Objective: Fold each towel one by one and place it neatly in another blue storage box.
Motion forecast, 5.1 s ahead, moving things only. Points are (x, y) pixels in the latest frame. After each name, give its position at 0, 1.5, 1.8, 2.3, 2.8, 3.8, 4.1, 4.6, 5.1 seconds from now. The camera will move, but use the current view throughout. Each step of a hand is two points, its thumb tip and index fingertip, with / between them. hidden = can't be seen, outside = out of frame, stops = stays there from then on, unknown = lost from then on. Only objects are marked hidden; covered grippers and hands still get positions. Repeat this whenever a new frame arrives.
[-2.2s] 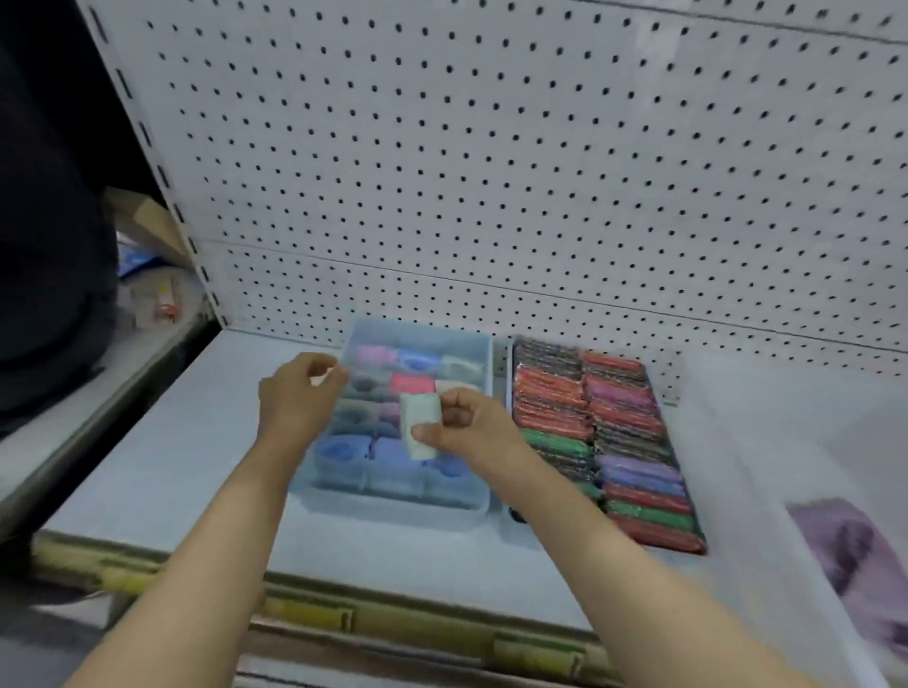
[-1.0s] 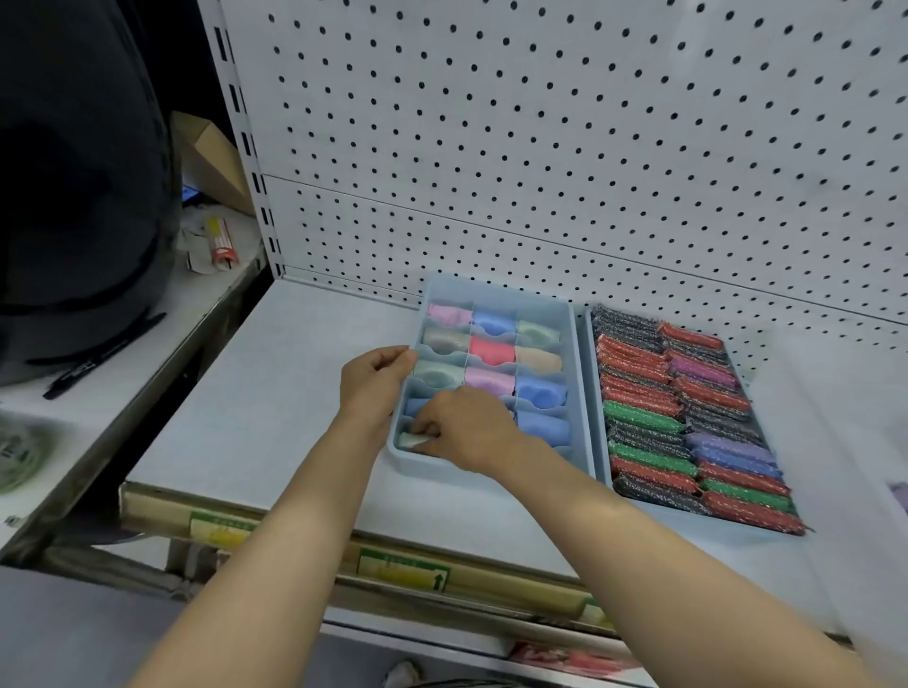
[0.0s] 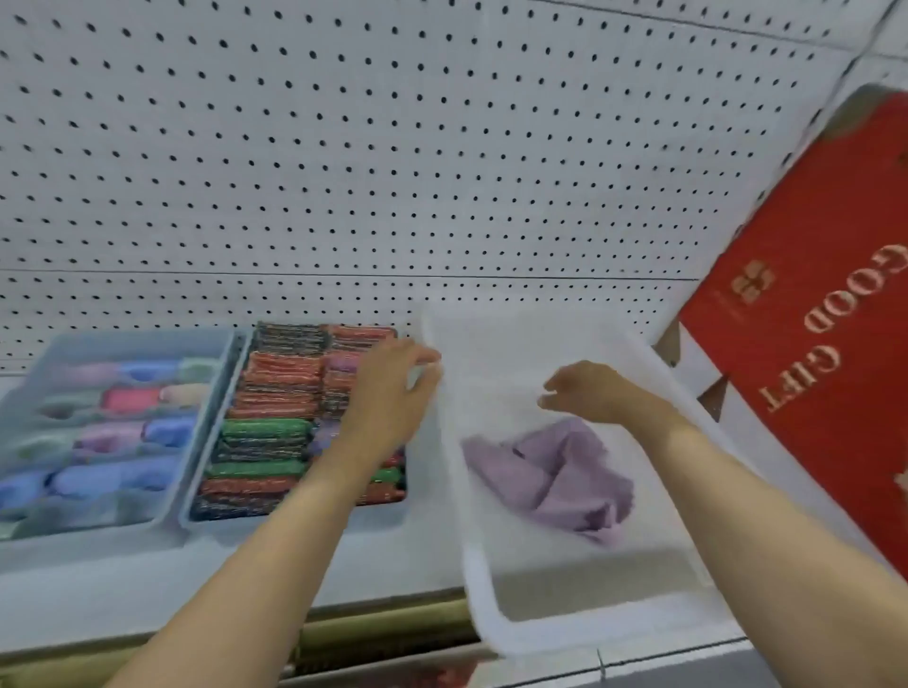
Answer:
purple towel: (560, 475) (496, 279) (463, 261) (468, 290) (476, 305) (524, 196) (514, 217) (517, 196) (487, 244)
left hand: (438, 365)/(440, 359) (494, 186)/(481, 181) (475, 177)/(475, 171) (433, 167)/(432, 163) (413, 219)/(416, 191) (509, 234)/(486, 204) (493, 263)/(483, 234) (487, 250)/(484, 233) (476, 248)/(465, 236)
right hand: (540, 401)/(551, 390) (511, 207)/(518, 195) (470, 276)/(450, 269) (464, 310)/(446, 300) (482, 313)/(471, 296) (520, 166)/(512, 164) (555, 126)/(516, 188) (528, 167)/(514, 146) (516, 224)/(526, 194)

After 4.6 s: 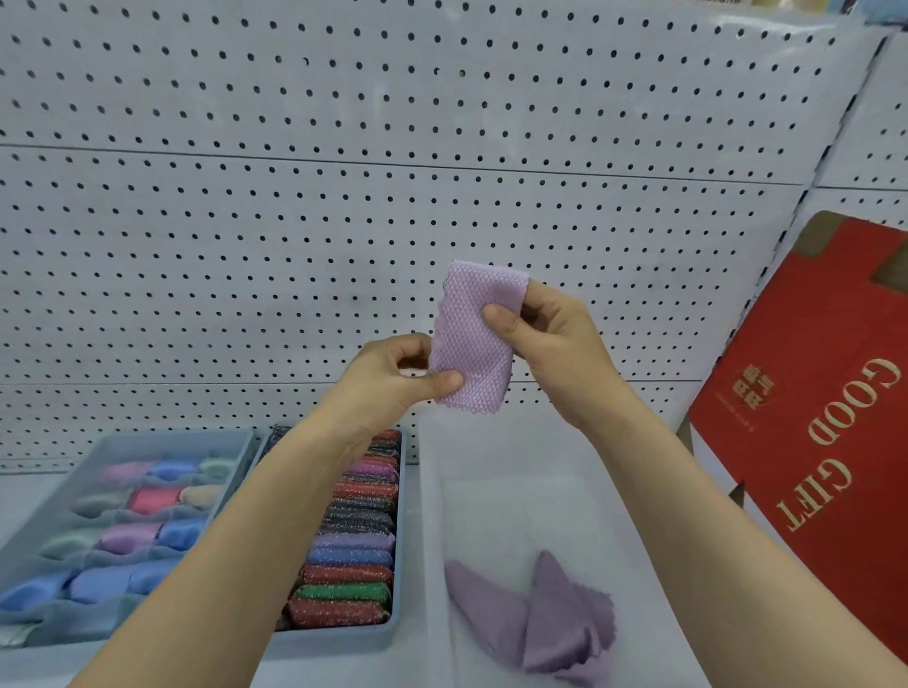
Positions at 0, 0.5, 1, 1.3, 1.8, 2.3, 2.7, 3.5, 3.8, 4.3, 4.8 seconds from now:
purple towel: (478, 336) (460, 372) (470, 371) (472, 390) (489, 384) (499, 384) (513, 387) (178, 435) (47, 549) (66, 621) (48, 629)
left hand: (459, 378)/(457, 363) (452, 374)/(445, 362) (457, 378)/(459, 358) (456, 359)/(451, 362) (470, 384)/(464, 352) (486, 367)/(479, 359) (484, 370)/(484, 347) (200, 440)/(201, 401) (14, 501)/(19, 486) (25, 539)/(35, 534) (17, 539)/(26, 527)
right hand: (489, 311)/(477, 294) (484, 355)/(498, 324) (485, 378)/(476, 349) (490, 363)/(478, 363) (506, 361)/(495, 358) (514, 365)/(497, 356) (519, 374)/(504, 360) (210, 450)/(226, 429) (64, 579)/(78, 553) (95, 610)/(89, 604) (25, 626)/(93, 616)

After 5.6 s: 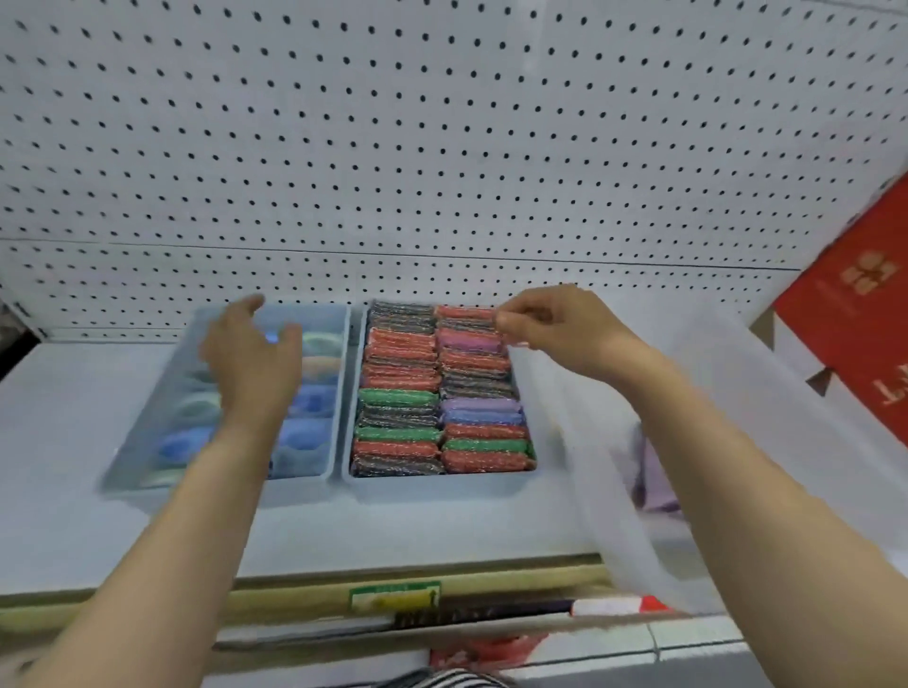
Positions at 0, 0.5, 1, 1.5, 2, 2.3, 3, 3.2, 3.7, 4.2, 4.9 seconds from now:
purple towel: (657, 479) (666, 476) (733, 366) (738, 308) (731, 262) (761, 221) outside outside (882, 185) (723, 235) (755, 238)
left hand: (289, 324)/(257, 305) (597, 386)/(583, 370) (674, 329)/(669, 331) (680, 214)/(685, 213) (666, 147)/(667, 147) (669, 115)/(672, 106) (827, 38)/(813, 36) outside outside/(783, 64) (710, 75)/(702, 63) (614, 222)/(634, 214)
right hand: (497, 318)/(494, 327) (674, 454)/(662, 451) (725, 343)/(732, 338) (731, 286)/(735, 267) (768, 188)/(754, 198) (824, 141)/(804, 146) outside outside (817, 93)/(811, 75) (674, 262)/(650, 262) (760, 204)/(748, 167)

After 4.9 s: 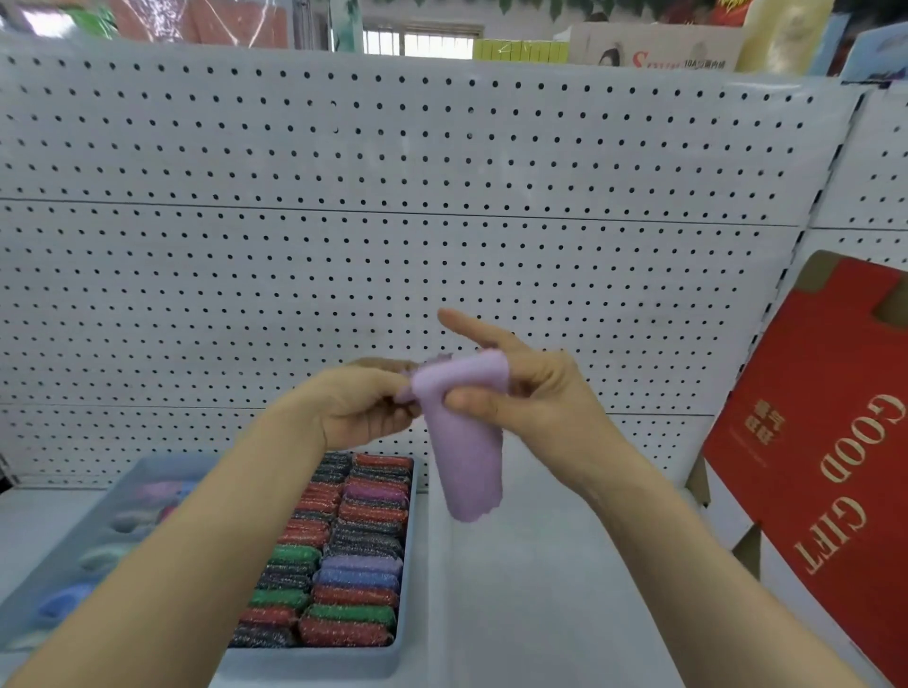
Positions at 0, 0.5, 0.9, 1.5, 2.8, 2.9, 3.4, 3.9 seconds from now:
purple towel: (464, 426) (486, 370) (478, 399) (473, 412) (467, 410) (444, 412) (207, 510) (174, 617)
left hand: (427, 395)/(441, 389) (474, 391)/(455, 385) (469, 400)/(441, 383) (457, 419)/(457, 390) (456, 404)/(448, 385) (433, 410)/(420, 377) (175, 479)/(179, 463) (76, 533)/(77, 527)
right hand: (453, 400)/(442, 372) (482, 316)/(480, 313) (469, 354)/(461, 367) (483, 415)/(476, 387) (465, 407)/(464, 382) (444, 408)/(440, 398) (192, 528)/(207, 508) (169, 609)/(163, 602)

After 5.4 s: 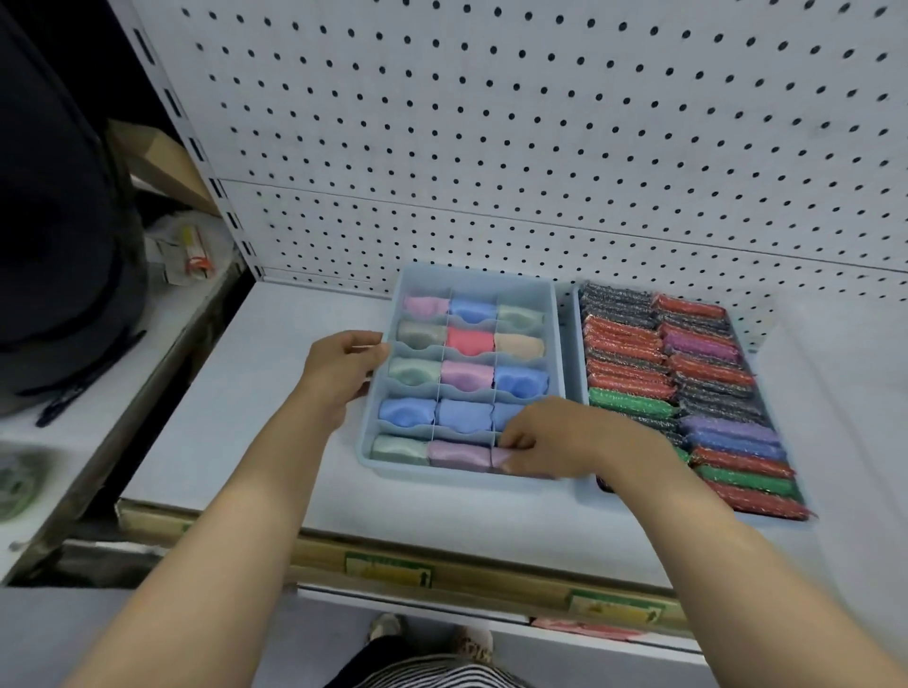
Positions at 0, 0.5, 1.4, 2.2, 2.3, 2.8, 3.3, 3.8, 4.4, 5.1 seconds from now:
left hand: (388, 348)/(387, 343) (427, 288)/(433, 270) (431, 301)/(440, 300) (470, 309)/(479, 304) (452, 296)/(462, 283) (426, 326)/(429, 318) (476, 339)/(470, 330) (453, 335)/(458, 322) (438, 355)/(455, 342) (471, 378)/(478, 365)
right hand: (507, 461)/(520, 467) (473, 299)/(471, 288) (477, 299)/(470, 287) (519, 307)/(504, 299) (502, 307)/(493, 296) (456, 337)/(454, 332) (510, 331)/(505, 325) (477, 337)/(476, 325) (449, 369)/(439, 357) (527, 364)/(506, 358)

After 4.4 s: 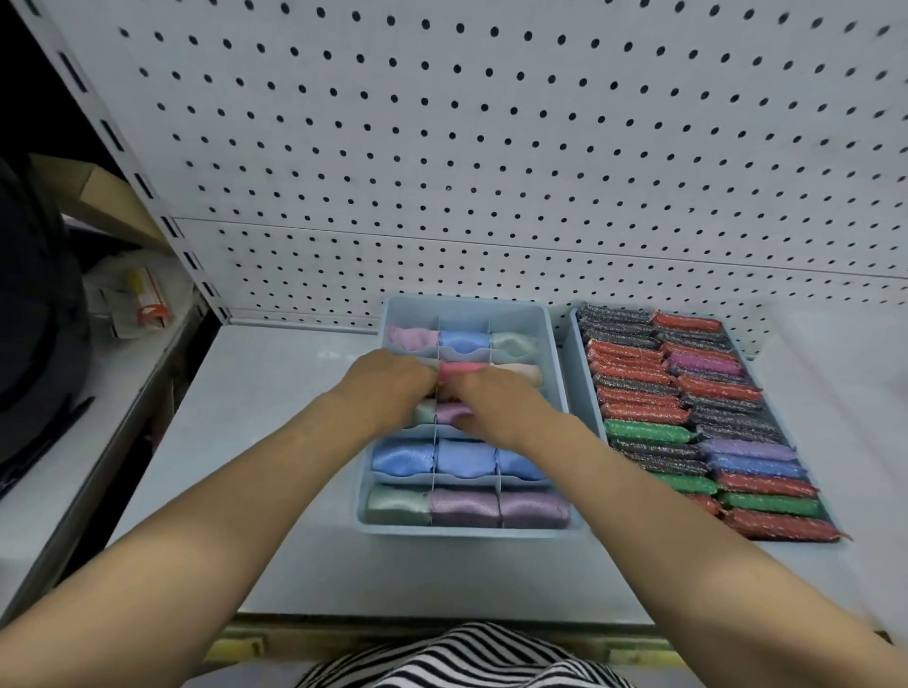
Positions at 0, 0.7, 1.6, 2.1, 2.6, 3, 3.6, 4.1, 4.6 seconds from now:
left hand: (440, 397)/(455, 380) (475, 416)/(481, 401) (420, 449)/(426, 439) (465, 459)/(475, 446) (439, 496)/(408, 494) (433, 492)/(417, 490) (541, 472)/(538, 466) (704, 479)/(668, 416) (711, 492)/(659, 419)
right hand: (451, 410)/(437, 397) (533, 397)/(509, 391) (466, 452)/(447, 429) (524, 448)/(511, 436) (438, 508)/(460, 505) (451, 508)/(456, 505) (598, 447)/(593, 419) (718, 456)/(712, 405) (723, 458)/(709, 406)

